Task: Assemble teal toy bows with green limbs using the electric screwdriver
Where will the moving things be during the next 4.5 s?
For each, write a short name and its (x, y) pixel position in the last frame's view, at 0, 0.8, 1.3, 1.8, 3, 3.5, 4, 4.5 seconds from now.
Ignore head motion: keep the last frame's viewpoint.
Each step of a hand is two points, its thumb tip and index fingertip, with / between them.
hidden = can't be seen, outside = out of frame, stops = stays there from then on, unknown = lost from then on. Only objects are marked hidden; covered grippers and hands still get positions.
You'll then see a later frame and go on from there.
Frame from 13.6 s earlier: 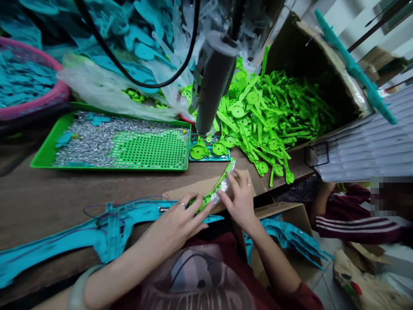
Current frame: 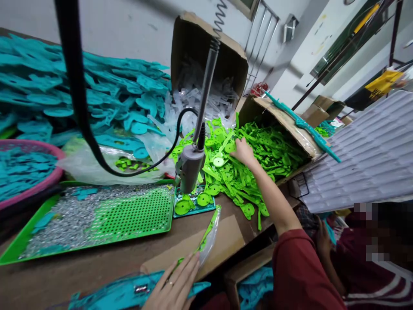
green limb half with clear blade: (206, 241) (200, 247) (198, 249) (205, 244) (202, 254) (202, 254) (202, 254) (208, 232)
green limb cover half: hidden hidden hidden (245, 162) (278, 157) (181, 293) (202, 299) (198, 250)
right hand: (230, 152)/(234, 144) (253, 162)/(252, 158) (255, 140)/(255, 138) (250, 180)/(251, 186) (294, 160)/(292, 152) (235, 262)/(245, 236) outside/(185, 304) (192, 296)/(182, 259)

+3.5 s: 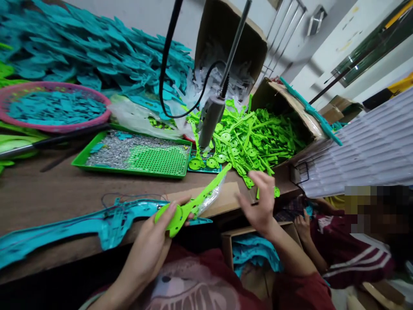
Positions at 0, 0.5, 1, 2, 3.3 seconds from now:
green limb half with clear blade: (208, 199) (208, 199) (213, 183) (211, 196) (204, 201)
green limb cover half: (192, 205) (206, 215) (204, 195) (203, 198) (195, 198)
grey electric screwdriver: (211, 121) (211, 121) (211, 121) (211, 121) (181, 117)
left hand: (182, 200)/(191, 197) (192, 230)/(195, 209) (179, 223)/(177, 195) (181, 225)/(198, 215) (176, 225)/(189, 216)
right hand: (234, 193)/(246, 171) (195, 245)/(194, 212) (196, 224)/(191, 199) (245, 154)/(246, 177) (170, 124)/(177, 121)

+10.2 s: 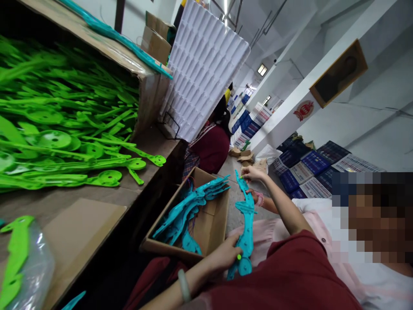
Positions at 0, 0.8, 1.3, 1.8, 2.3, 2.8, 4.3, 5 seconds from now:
green limb half with clear blade: (26, 267) (26, 267) (26, 267) (26, 267) (26, 267) (26, 267) (26, 267) (28, 297)
green limb cover half: (15, 265) (15, 265) (15, 265) (15, 265) (15, 265) (15, 265) (15, 265) (15, 309)
left hand: (241, 255)/(249, 245) (237, 255)/(243, 245) (245, 233)/(248, 246) (217, 245)/(217, 243) unknown
right hand: (238, 177)/(239, 177) (237, 176)/(238, 175) (216, 165)/(211, 158) outside unknown

